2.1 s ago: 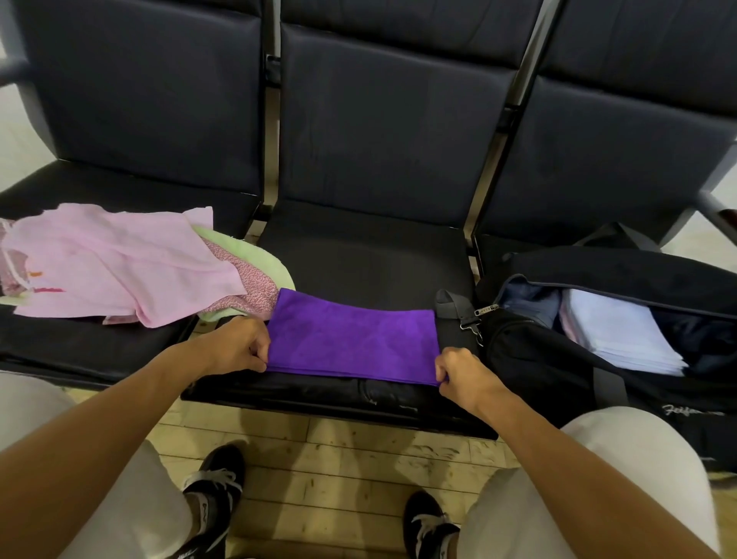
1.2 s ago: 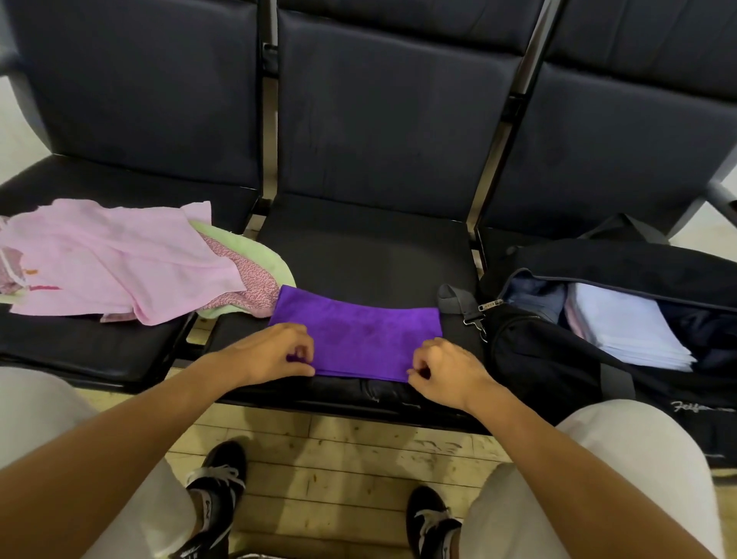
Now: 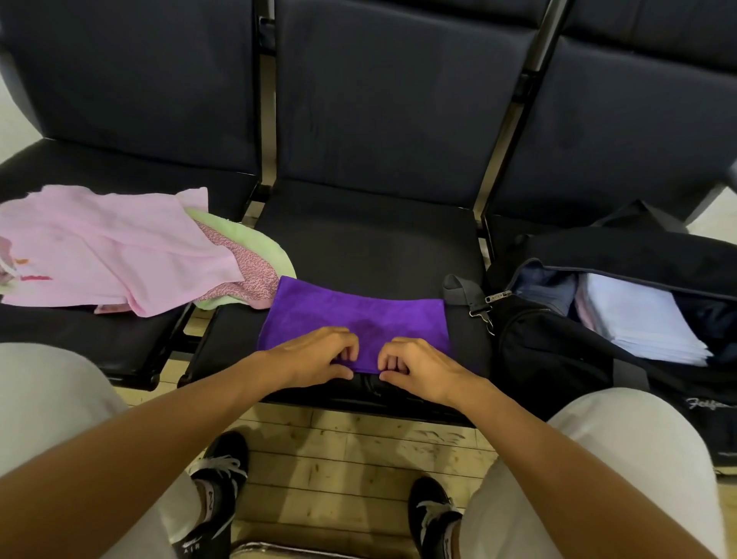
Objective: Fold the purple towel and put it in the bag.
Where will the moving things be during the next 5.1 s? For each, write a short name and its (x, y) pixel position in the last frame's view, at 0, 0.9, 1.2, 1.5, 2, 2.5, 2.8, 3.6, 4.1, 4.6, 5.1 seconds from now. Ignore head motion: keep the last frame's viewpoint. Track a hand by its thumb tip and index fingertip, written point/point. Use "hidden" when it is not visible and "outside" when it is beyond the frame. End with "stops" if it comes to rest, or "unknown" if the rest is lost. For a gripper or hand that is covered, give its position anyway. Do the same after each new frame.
purple towel: (359, 326) (361, 328) (361, 318) (362, 285) (367, 260) (372, 235) (363, 249) (377, 262) (390, 276) (382, 278) (379, 274)
left hand: (352, 372)/(353, 363) (291, 351)/(322, 334) (280, 303)/(282, 303) (265, 233)/(266, 236) (287, 190)/(283, 200) (275, 166)/(283, 180) (260, 154)/(261, 164) (356, 214)/(352, 219) (374, 225)/(389, 225) (380, 231)/(384, 227) (381, 233)/(382, 226)
right hand: (382, 377)/(384, 374) (437, 366)/(419, 358) (443, 323)/(443, 321) (461, 267)/(463, 270) (457, 220)/(451, 231) (478, 202)/(461, 222) (479, 200)/(463, 225) (400, 227)/(392, 225) (393, 234)/(387, 228) (389, 236)/(379, 232) (384, 242)/(374, 229)

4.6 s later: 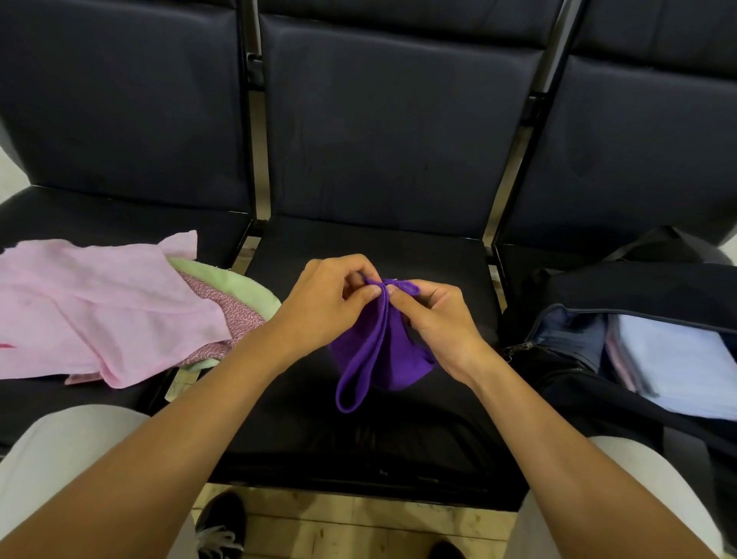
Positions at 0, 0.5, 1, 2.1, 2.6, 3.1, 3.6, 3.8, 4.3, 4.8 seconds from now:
purple towel: (382, 343) (378, 339) (353, 331) (347, 287) (352, 292) (372, 293) (390, 295) (386, 300) (395, 319) (392, 289)
left hand: (378, 288)/(383, 284) (379, 292)/(380, 284) (359, 271)/(365, 255) (305, 239)/(321, 221) (311, 248)/(323, 238) (323, 277)/(324, 267) (341, 231)/(342, 220) (331, 233)/(327, 218) (358, 283)/(351, 283) (336, 254)/(345, 261)
right hand: (390, 293)/(378, 288) (384, 301)/(371, 286) (372, 322)/(383, 282) (418, 298)/(415, 286) (416, 294)/(415, 287) (432, 279)/(440, 276) (456, 258)/(457, 254) (450, 251)/(443, 251) (435, 273)/(431, 288) (462, 255)/(448, 267)

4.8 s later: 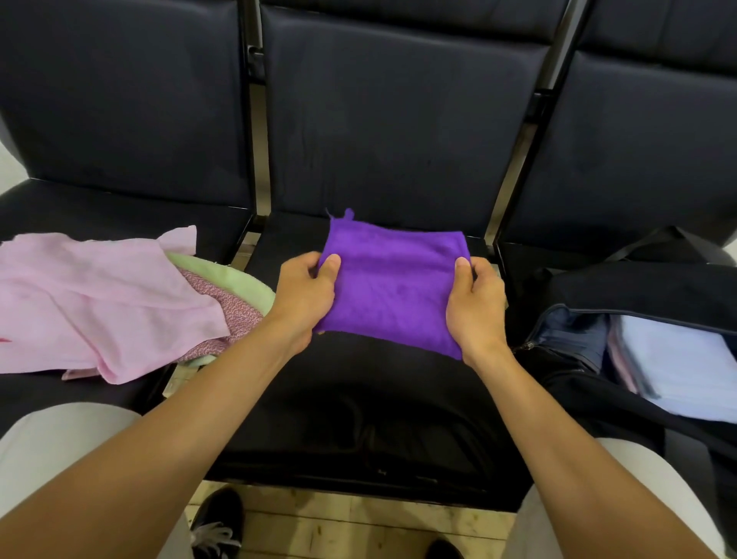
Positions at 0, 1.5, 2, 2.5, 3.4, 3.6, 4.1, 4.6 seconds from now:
purple towel: (393, 287) (388, 299) (386, 295) (416, 307) (659, 386) (666, 376) (661, 349) (645, 352)
left hand: (336, 251)/(346, 259) (346, 265)/(344, 265) (331, 255)/(335, 257) (368, 281)/(382, 252) (646, 372)/(633, 326) (655, 364)/(645, 320) (652, 353)/(655, 301) (658, 367)/(627, 312)
right hand: (464, 254)/(449, 265) (452, 251)/(434, 270) (443, 260)/(436, 269) (479, 279)/(459, 269) (722, 370)/(709, 375) outside/(720, 360) outside/(732, 321) (721, 369)/(707, 334)

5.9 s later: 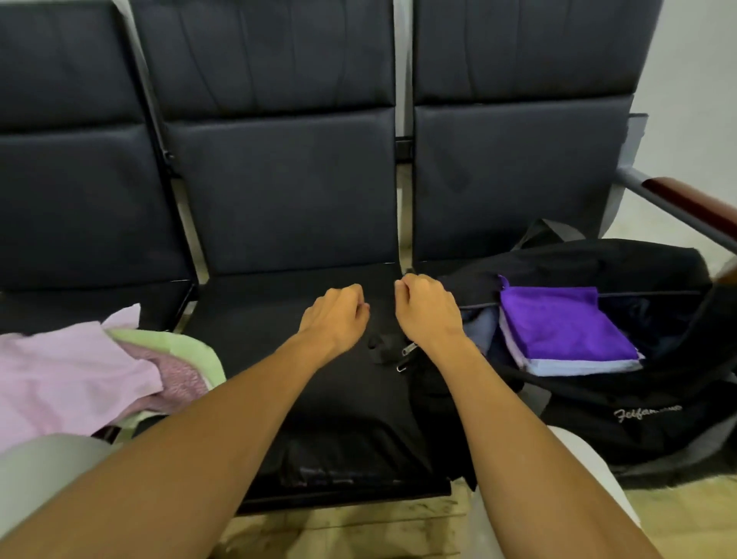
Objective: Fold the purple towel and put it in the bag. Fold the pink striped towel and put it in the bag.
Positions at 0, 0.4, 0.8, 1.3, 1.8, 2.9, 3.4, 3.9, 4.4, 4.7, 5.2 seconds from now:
pink striped towel: (63, 380) (63, 380) (63, 380) (63, 380) (42, 379) (193, 332) (183, 231) (237, 265) (256, 228) (234, 258) (271, 285)
left hand: (366, 301)/(360, 312) (220, 339)/(212, 354) (123, 405)/(122, 407) (100, 431)/(118, 420) (63, 390)/(70, 393) (30, 233)/(34, 249) outside (9, 61)/outside outside outside (93, 114)/(82, 111)
right hand: (400, 276)/(402, 293) (276, 314)/(285, 336) (175, 369)/(180, 383) (134, 418)/(138, 416) (110, 356)/(96, 362) (200, 181)/(229, 201) outside outside outside (214, 54)/(295, 46) (320, 84)/(323, 90)

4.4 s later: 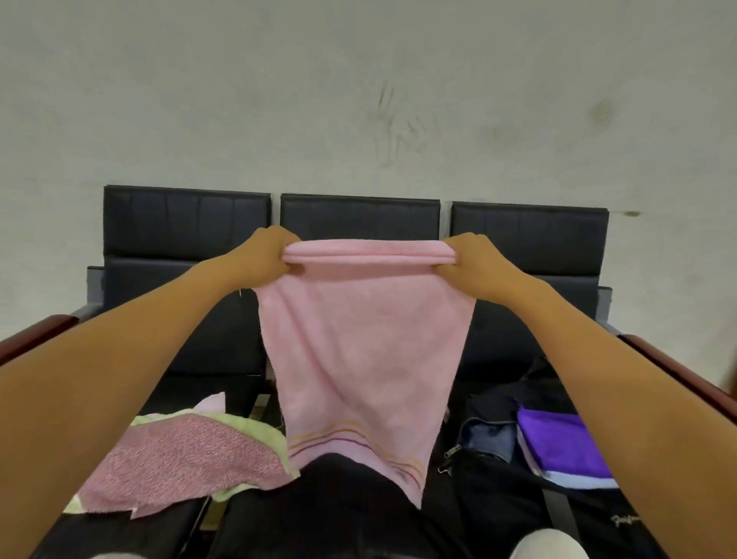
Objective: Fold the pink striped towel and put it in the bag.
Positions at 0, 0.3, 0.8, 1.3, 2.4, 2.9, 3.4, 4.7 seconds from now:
pink striped towel: (363, 352) (350, 371) (353, 382) (360, 293) (348, 469) (347, 467) (352, 464) (348, 488)
left hand: (301, 268)/(304, 266) (313, 295)/(296, 291) (299, 285)/(295, 284) (306, 250)/(300, 253) (309, 484)/(299, 487) (291, 469)/(286, 471) (283, 469)/(292, 462) (287, 468)/(290, 480)
right hand: (436, 262)/(442, 275) (418, 303)/(442, 296) (422, 283)/(426, 289) (428, 252)/(430, 257) (408, 482)/(420, 483) (407, 472)/(420, 482) (422, 466)/(413, 474) (412, 453)/(400, 454)

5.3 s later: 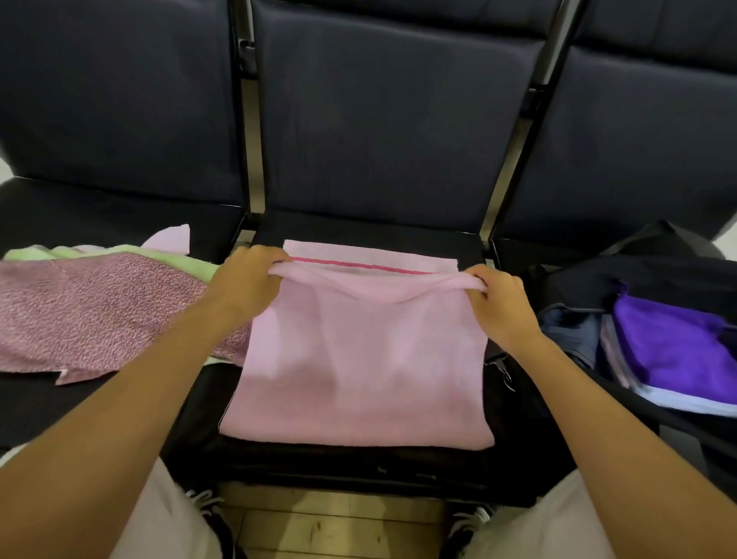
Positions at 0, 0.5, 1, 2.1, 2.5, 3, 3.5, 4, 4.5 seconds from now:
pink striped towel: (364, 352) (366, 343) (364, 347) (366, 318) (379, 286) (379, 299) (356, 338) (369, 308) (380, 265)
left hand: (267, 267)/(290, 261) (291, 244)/(291, 246) (294, 242)/(293, 252) (285, 212)/(284, 209) (259, 170)/(265, 168) (169, 158)/(176, 146) (206, 213)/(212, 200) (210, 203)/(218, 196) (204, 185)/(203, 167)
right hand: (470, 283)/(459, 278) (465, 266)/(470, 270) (451, 266)/(453, 269) (476, 241)/(474, 243) (528, 226)/(526, 223) (602, 208)/(609, 200) (531, 253)/(532, 240) (539, 244)/(548, 240) (568, 228)/(592, 224)

